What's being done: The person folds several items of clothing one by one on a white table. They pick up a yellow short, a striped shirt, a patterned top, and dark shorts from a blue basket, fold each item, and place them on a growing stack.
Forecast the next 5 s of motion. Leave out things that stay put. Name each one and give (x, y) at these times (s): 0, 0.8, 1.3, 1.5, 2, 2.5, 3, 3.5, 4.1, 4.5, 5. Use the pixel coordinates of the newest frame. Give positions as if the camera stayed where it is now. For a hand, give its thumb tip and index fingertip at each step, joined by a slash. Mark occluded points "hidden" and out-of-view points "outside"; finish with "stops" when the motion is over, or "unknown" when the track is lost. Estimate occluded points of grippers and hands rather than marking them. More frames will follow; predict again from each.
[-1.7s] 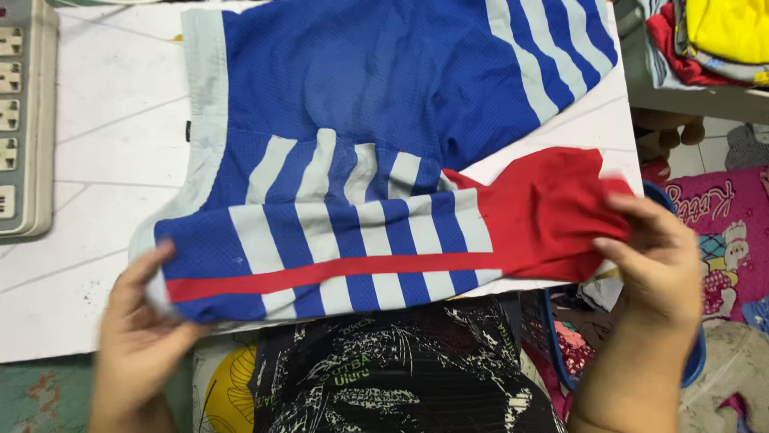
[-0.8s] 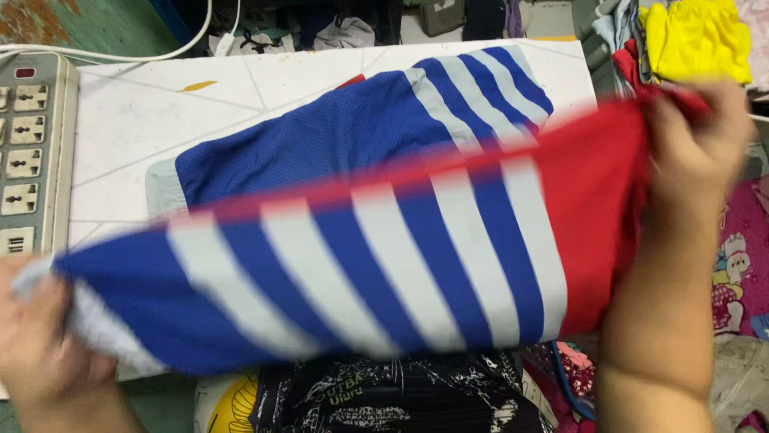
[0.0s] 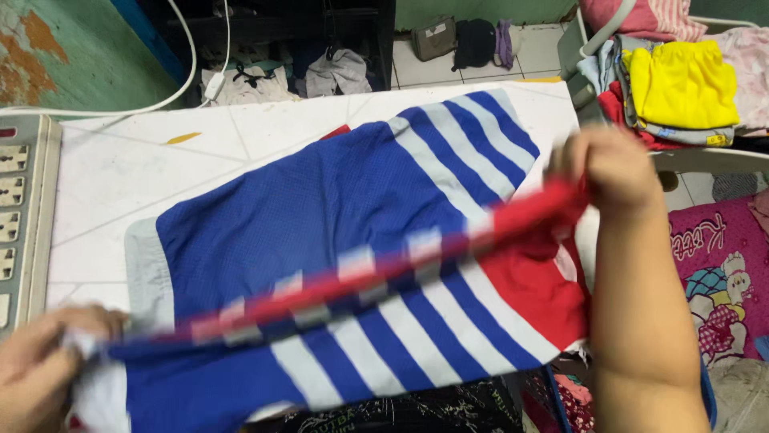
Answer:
blue, red and white striped shorts: (348, 271) (360, 255) (349, 272) (344, 271) (350, 273) (332, 280) (339, 282) (340, 285) (350, 257) (358, 264) (355, 244)
left hand: (82, 350)/(106, 338) (334, 267)/(327, 221) (196, 226)/(170, 202) (178, 232)/(150, 221) (152, 231)/(127, 239) (77, 246)/(60, 262) (101, 249)/(69, 257) (95, 253)/(69, 260) (151, 163)/(127, 144) (174, 281)/(187, 249) (197, 374)/(142, 263)
right hand: (587, 168)/(579, 182) (503, 173)/(519, 149) (579, 249)/(549, 234) (496, 177)/(494, 159) (552, 160)/(557, 154) (636, 129)/(635, 140) (505, 160)/(518, 129) (575, 205)/(561, 165) (574, 98)/(593, 71) (524, 161)/(529, 142) (537, 269)/(529, 243)

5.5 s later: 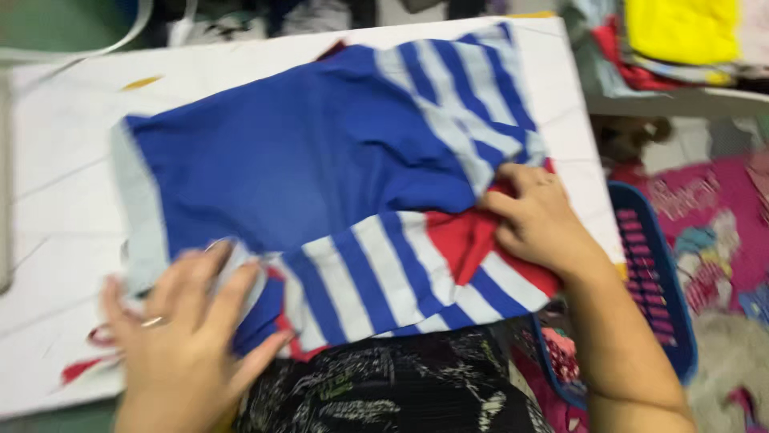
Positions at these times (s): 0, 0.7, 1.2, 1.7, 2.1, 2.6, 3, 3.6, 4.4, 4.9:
blue, red and white striped shorts: (336, 204) (327, 249) (325, 163) (334, 160) (332, 210) (342, 201) (342, 201) (358, 221) (346, 197) (336, 188)
left hand: (282, 336)/(243, 271) (90, 425)/outside (99, 148)/(13, 135) (177, 242)/(65, 173) (114, 285)/(94, 226) (351, 337)/(345, 302) (358, 190)/(349, 141) (354, 171)/(360, 172) (392, 351)/(384, 334) (366, 273)/(375, 253)
right hand: (502, 223)/(479, 200) (634, 244)/(652, 233) outside (497, 122)/(508, 71) (537, 174)/(528, 150) (518, 293)/(520, 241) (527, 146)/(539, 108) (528, 153)/(513, 144) (548, 131)/(548, 114) (522, 274)/(509, 254)

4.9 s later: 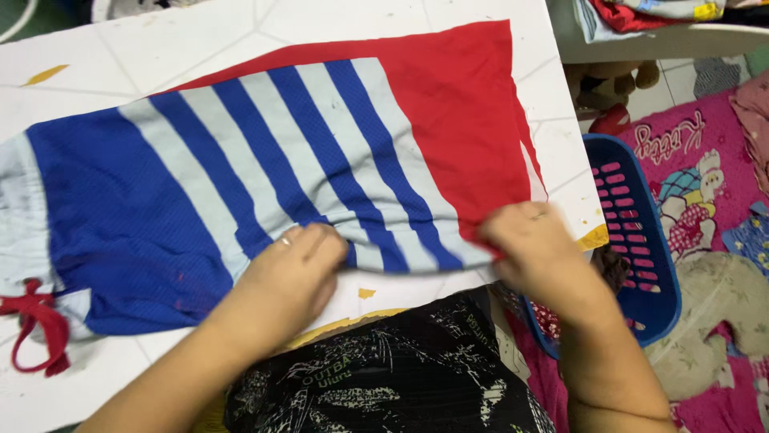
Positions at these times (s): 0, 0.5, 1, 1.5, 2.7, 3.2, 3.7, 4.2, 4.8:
blue, red and white striped shorts: (288, 186) (291, 175) (292, 189) (294, 197) (295, 190) (380, 186) (408, 190) (430, 231) (412, 249)
left hand: (331, 274)/(338, 253) (313, 266)/(332, 249) (314, 326)/(323, 306) (318, 345)/(312, 335) (109, 269)/(40, 247) (320, 218)/(277, 108) (404, 187)/(391, 131) (420, 293)/(384, 242) (354, 214)/(346, 181)
right hand: (495, 254)/(480, 235) (550, 182)/(543, 174) (578, 195)/(562, 188) (526, 249)/(509, 225) (340, 271)/(317, 211) (468, 265)/(472, 249) (497, 295)/(504, 279) (487, 216)/(510, 161) (459, 192)/(439, 163)

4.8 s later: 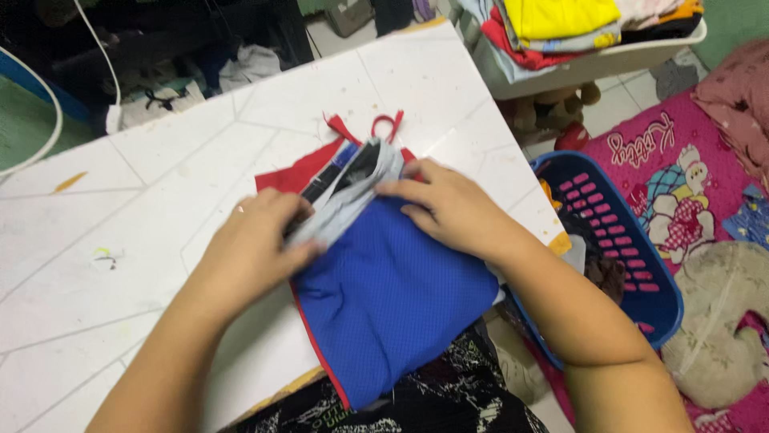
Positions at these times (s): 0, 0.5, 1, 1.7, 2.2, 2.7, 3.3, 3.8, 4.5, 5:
blue, red and white striped shorts: (379, 271) (369, 264) (375, 256) (452, 272) outside outside outside stops
orange patterned strap top: (549, 194) (549, 194) (549, 194) (549, 194) (549, 194) (549, 194) (549, 194) (549, 194) (575, 191) (598, 193)
left hand: (315, 247)/(305, 219) (269, 178)/(270, 171) (315, 217)/(278, 156) (422, 207)/(428, 159) (609, 163)/(610, 142) (611, 191)/(637, 141) (608, 192)/(633, 155) (614, 201)/(623, 190) (613, 192)/(620, 190) (613, 194)/(617, 190)
right hand: (409, 211)/(385, 189) (393, 213)/(380, 182) (397, 213)/(386, 177) (519, 289)/(511, 210) outside outside (690, 37)/(724, 27) (548, 269)/(552, 263) (510, 234)/(539, 230) (536, 239)/(535, 236)

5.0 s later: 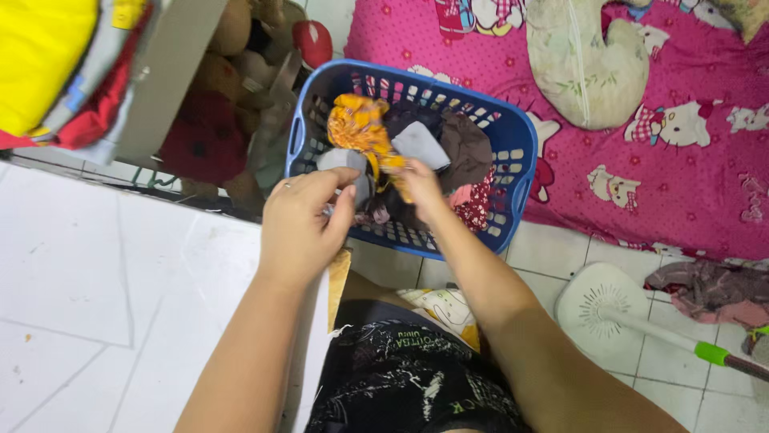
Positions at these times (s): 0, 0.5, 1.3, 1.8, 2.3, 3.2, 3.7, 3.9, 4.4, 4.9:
orange patterned strap top: (367, 138) (433, 238) outside outside outside outside outside outside outside outside
left hand: (351, 190)/(353, 178) (364, 208)/(363, 191) (129, 413)/(212, 333) outside outside outside outside outside outside outside
right hand: (392, 170)/(390, 165) (487, 153)/(481, 130) (331, 392)/(334, 398) outside outside (177, 392)/(159, 387) (236, 338)/(233, 322) (245, 352)/(229, 340) (143, 394)/(147, 384) outside

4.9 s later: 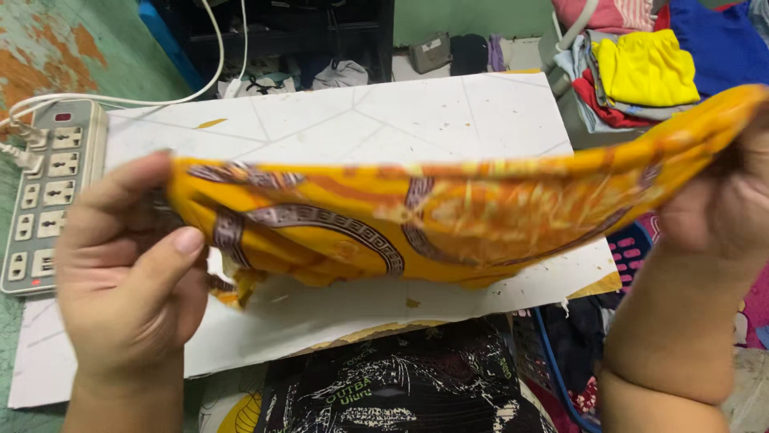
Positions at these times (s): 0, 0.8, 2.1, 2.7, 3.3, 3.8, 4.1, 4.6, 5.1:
orange patterned strap top: (421, 216) (371, 195) outside (385, 199) (384, 188) (382, 189) (385, 179) (376, 182) (381, 195)
left hand: (191, 235)/(155, 166) (97, 185)/(34, 54) outside (226, 326)/(231, 304) (241, 266)/(222, 252) (302, 228)/(289, 212) (283, 190)/(275, 175) (263, 287)/(267, 266) (293, 122)/(282, 109)
right hand: (737, 111)/(724, 117) outside/(753, 13) (640, 9)/outside (620, 333)/(613, 325) (531, 172)/(544, 148) (522, 194)/(506, 152) (522, 189)/(523, 142) (517, 250)/(504, 222) (474, 79)/(476, 64)

